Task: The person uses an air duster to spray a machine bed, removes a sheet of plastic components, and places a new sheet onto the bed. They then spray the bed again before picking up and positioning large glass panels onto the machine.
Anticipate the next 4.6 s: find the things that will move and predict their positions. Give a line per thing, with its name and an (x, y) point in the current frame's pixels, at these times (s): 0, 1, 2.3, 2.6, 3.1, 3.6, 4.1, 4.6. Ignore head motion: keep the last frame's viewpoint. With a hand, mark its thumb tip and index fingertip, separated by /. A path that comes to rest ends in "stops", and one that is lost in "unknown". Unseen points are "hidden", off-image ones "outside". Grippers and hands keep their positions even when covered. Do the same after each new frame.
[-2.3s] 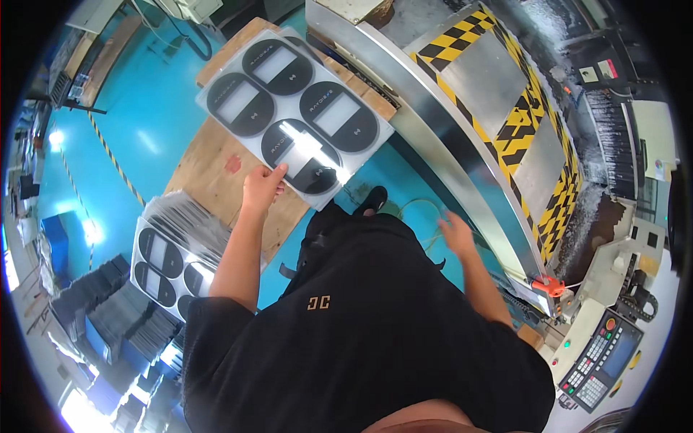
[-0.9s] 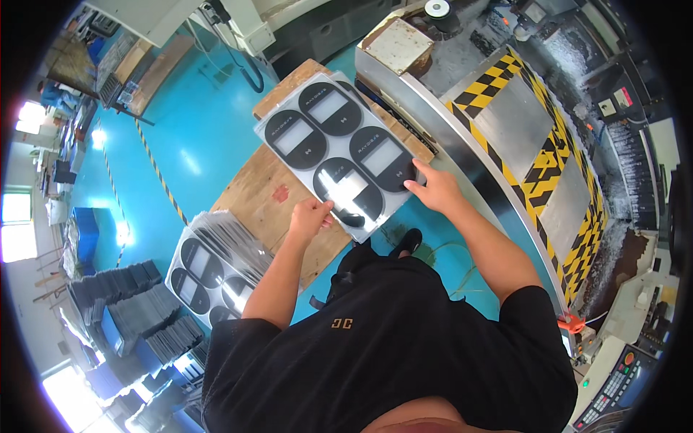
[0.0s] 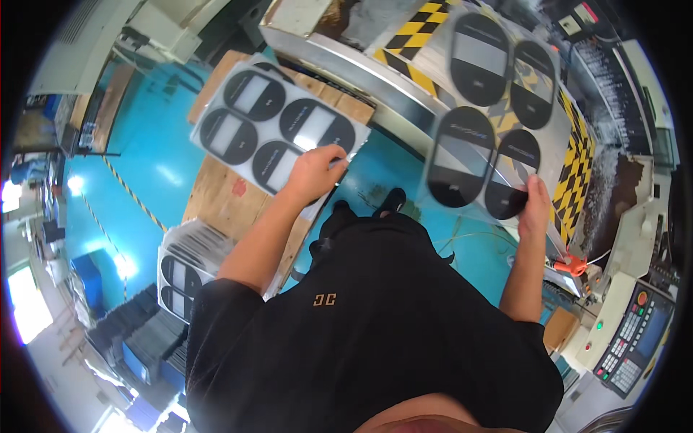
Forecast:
clear plastic sheet with four black ovals: (498, 117) (544, 139) (549, 133) stops
clear plastic sheet with four black ovals: (275, 128) (291, 127) (473, 44) (479, 54) (470, 58) stops
left hand: (348, 170)/(347, 162) (355, 145)/(353, 137) (418, 47)/(412, 44) (427, 59)/(426, 48) unknown
right hand: (533, 176)/(526, 176) (559, 172)/(559, 178) (500, 110)/(496, 103) (492, 108)/(490, 105) (485, 109)/(485, 110) stops

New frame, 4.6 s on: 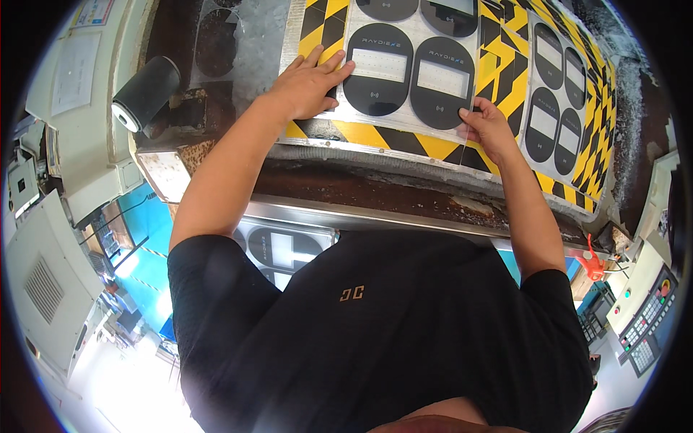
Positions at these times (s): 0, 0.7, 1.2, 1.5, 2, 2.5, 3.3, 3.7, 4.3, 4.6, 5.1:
right hand: (461, 110)/(463, 106) (461, 112)/(462, 109) (460, 111)/(461, 107) (467, 111)/(471, 108) (456, 112)/(472, 85) (456, 110)/(473, 85) (457, 112)/(475, 86) (458, 113)/(477, 83) (568, 143)/(582, 137) (570, 145)/(577, 137) (569, 140)/(569, 143)

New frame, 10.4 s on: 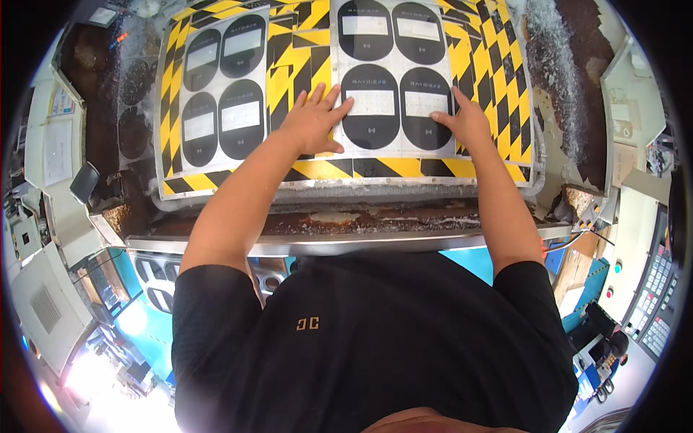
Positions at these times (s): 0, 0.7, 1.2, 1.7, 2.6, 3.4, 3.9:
right hand: (434, 115)/(456, 89) (436, 116)/(457, 89) (434, 112)/(456, 88) (435, 113)/(458, 87) (436, 113)/(459, 88) (435, 114)/(457, 88) (470, 126)/(490, 94)

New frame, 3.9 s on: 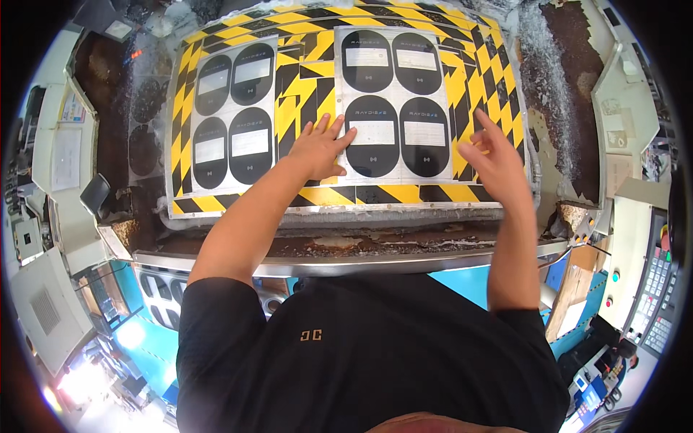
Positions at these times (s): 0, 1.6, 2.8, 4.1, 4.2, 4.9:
orange air duster gun: hidden (464, 216) (371, 296) hidden hidden hidden
left hand: (339, 172)/(355, 129) (349, 157)/(328, 119) (355, 388)/(352, 383) (286, 430)/(288, 427) (286, 428)/(289, 426) (200, 411)/(201, 409)
right hand: (461, 154)/(480, 122) (459, 221)/(468, 199) (350, 281)/(368, 250) (250, 416)/(250, 409) (243, 415)/(243, 408) (200, 377)/(203, 374)

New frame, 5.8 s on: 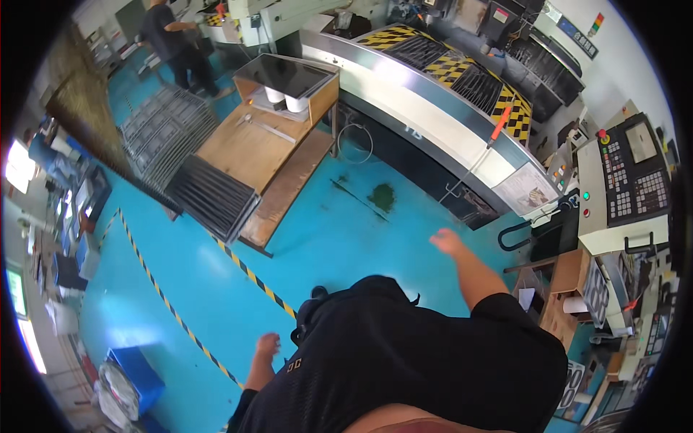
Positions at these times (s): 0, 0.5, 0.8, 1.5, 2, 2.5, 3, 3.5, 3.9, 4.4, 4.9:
orange air duster gun: (501, 122) (507, 128) (496, 86) (343, 36) outside (394, 1) (443, 26) (495, 73) (469, 81) (491, 74) (487, 68)
left hand: (279, 332)/(280, 333) (271, 185)/(271, 188) (301, 114)/(303, 118) (299, 82)/(301, 80) (283, 102)/(286, 108) (267, 154)/(266, 162) (274, 161)/(273, 167) (295, 168)/(294, 174) (309, 174)/(308, 179) (325, 157)/(324, 160) (318, 153)/(317, 158)
right hand: (435, 236)/(443, 230) (497, 139)/(510, 143) (498, 109)/(502, 110) (358, 62)/(369, 63) (404, 17)/(412, 14) (423, 26)/(428, 23) (470, 56)/(476, 55) (498, 105)/(509, 111) (475, 105)/(485, 111) (486, 89)/(490, 98) (487, 81)/(494, 87)

